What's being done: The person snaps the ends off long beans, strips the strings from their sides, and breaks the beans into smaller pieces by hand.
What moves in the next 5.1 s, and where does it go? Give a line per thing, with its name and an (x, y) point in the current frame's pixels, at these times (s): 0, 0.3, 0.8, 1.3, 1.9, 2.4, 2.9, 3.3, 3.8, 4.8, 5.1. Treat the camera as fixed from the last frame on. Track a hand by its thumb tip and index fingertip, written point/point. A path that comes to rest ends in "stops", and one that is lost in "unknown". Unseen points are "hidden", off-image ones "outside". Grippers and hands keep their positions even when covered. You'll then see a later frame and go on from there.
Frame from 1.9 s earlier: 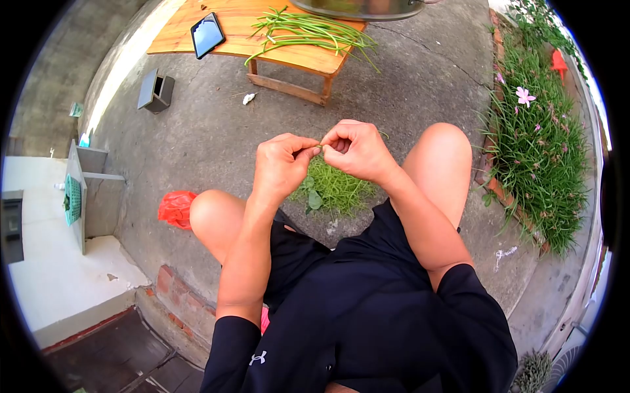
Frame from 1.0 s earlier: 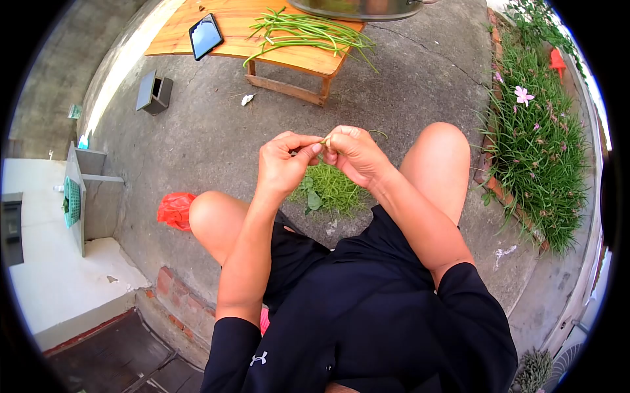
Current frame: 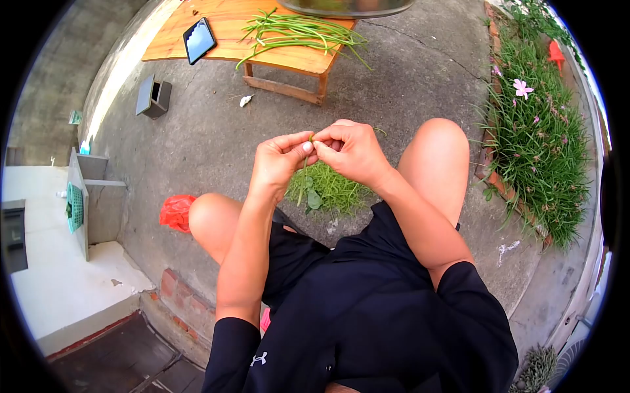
thin green bean: (310, 143) (310, 154) (304, 150) (287, 146) (246, 142) (294, 154) (311, 149) (315, 147) stops
left hand: (309, 143)/(311, 135) (306, 136)/(311, 135) (295, 132)/(303, 133) (262, 121)/(270, 120) (214, 123)/(219, 119) (298, 136)/(304, 130) (311, 149)/(309, 129) (308, 150)/(308, 139) (314, 148)/(315, 138) (311, 145)/(315, 138) (312, 143)/(315, 135)
right hand: (320, 145)/(320, 144) (320, 148)/(318, 144) (316, 154)/(314, 147) (321, 169)/(320, 167) (348, 179)/(345, 175) (315, 143)/(312, 137) (321, 150)/(319, 147) (321, 147)/(321, 146) (322, 142)/(323, 143) (322, 145)/(324, 147) (321, 148)/(325, 150)

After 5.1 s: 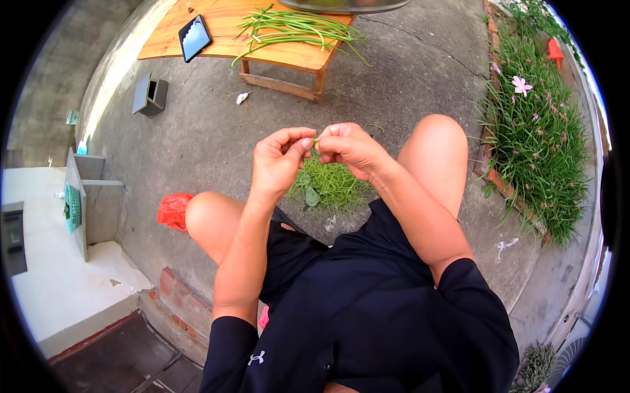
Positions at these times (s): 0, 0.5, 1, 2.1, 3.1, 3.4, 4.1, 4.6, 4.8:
thin green bean: (315, 141) (313, 148) (294, 146) (261, 145) outside hidden hidden hidden hidden
long green bean: hidden hidden hidden hidden hidden hidden (267, 33) (290, 14) (297, 22)
left hand: (309, 140)/(313, 132) (306, 136)/(314, 138) (282, 125)/(288, 126) (232, 119)/(239, 113) (246, 116)/(253, 108) (248, 120)/(254, 111) (255, 118)/(261, 110) stops
right hand: (318, 145)/(322, 147) (315, 147)/(320, 149) (315, 168)/(317, 168) (321, 153)/(291, 131) outside outside (264, 42)/(259, 35) (264, 5)/(266, 6) outside

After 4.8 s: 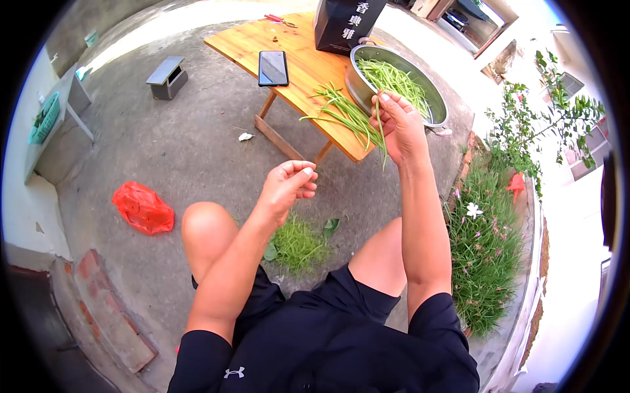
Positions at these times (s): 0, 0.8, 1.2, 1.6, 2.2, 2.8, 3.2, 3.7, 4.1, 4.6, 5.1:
long green bean: (381, 130) (335, 204) (333, 205) (330, 204) (332, 201) (331, 199) (328, 209) (329, 221) (341, 221) (337, 220) (329, 205)
left hand: (309, 169)/(313, 168) (328, 209)/(328, 204) (328, 209)/(329, 204) (326, 205)/(325, 201) (328, 203)/(327, 197) (324, 200)/(326, 195) (328, 202)/(330, 199) (328, 205)/(332, 200) (331, 203)/(334, 199) (328, 194)/(331, 197) (315, 179)/(320, 182)
right hand: (383, 96)/(380, 94) (341, 206)/(339, 201) (341, 211)/(340, 205) (336, 208)/(337, 201) (333, 205)/(335, 202) (339, 202)/(336, 199) (338, 204)/(336, 203) (337, 206)/(336, 207) (337, 206)/(337, 206) (335, 209)/(336, 208) (336, 214)/(335, 212)

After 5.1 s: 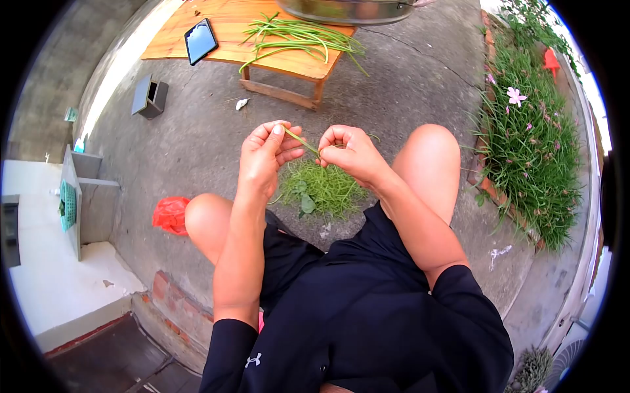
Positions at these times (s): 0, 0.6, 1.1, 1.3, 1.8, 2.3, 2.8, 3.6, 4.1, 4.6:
long green bean: (310, 147) (282, 144) (261, 144) (260, 141) (282, 137) (318, 150) (317, 149) (323, 159) (323, 158) (317, 155)
left hand: (279, 126)/(288, 125) (243, 119)/(252, 118) (223, 119)/(230, 117) (222, 118)/(229, 116) (275, 130)/(277, 125) (306, 142)/(307, 137) (307, 143)/(309, 138) (313, 145)/(317, 139) (313, 143)/(316, 139) (297, 135)/(302, 133)
right hand: (322, 154)/(323, 152) (320, 175)/(321, 174) (328, 199)/(330, 194) (340, 203)/(338, 197) (315, 154)/(311, 147) (317, 141)/(316, 139) (320, 142)/(319, 141) (319, 148)/(322, 148) (320, 145)/(321, 146) (319, 151)/(322, 151)

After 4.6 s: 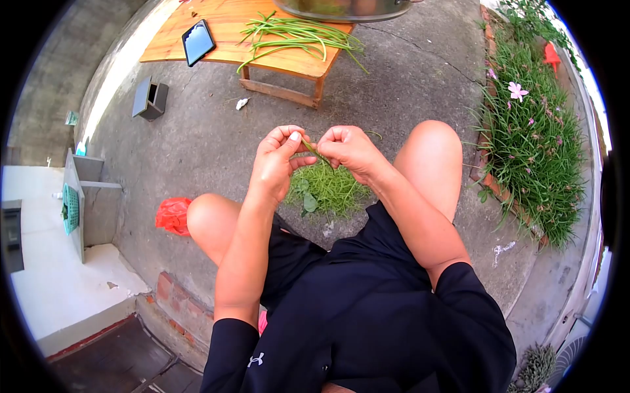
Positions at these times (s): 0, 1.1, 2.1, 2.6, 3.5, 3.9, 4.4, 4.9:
long green bean: (317, 153) (261, 139) (315, 151) (314, 153) (321, 158) (308, 148) (281, 145) (259, 142)
left hand: (297, 134)/(302, 132) (218, 122)/(219, 117) (307, 148)/(304, 128) (307, 152)/(307, 130) (312, 145)/(314, 138) (293, 131)/(296, 130) (250, 119)/(253, 118) (221, 121)/(224, 116)
right hand: (319, 149)/(322, 150) (334, 192)/(337, 187) (319, 147)/(316, 143) (318, 151)/(318, 151) (317, 145)/(319, 146) (316, 155)/(321, 153) (321, 180)/(326, 175) (334, 194)/(338, 187)

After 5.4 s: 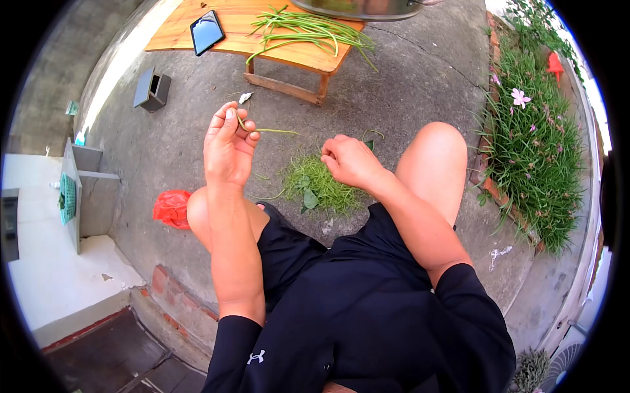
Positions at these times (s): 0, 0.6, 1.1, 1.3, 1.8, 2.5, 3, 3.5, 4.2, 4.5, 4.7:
long green bean: (262, 130) (282, 135) (306, 143) (311, 144) (318, 143) (288, 124) (305, 134) (305, 137) outside hidden hidden
left hand: (229, 113)/(232, 105) (254, 113)/(259, 106) (310, 150)/(312, 137) (311, 148)/(313, 139) (314, 144)/(315, 138) (276, 120)/(278, 115) (289, 123)/(291, 119) (298, 127)/(301, 122) (298, 122)/(301, 120) (289, 119)/(292, 115) (287, 119)/(292, 115)
right hand: (327, 155)/(326, 154) (317, 148)/(317, 145) (319, 146)/(320, 146) (320, 146)/(321, 145) (322, 144)/(322, 145) (328, 156)/(331, 158) (309, 150)/(309, 136) (314, 137)/(317, 135) outside (288, 12)/(283, 9) (278, 46)/(277, 44)

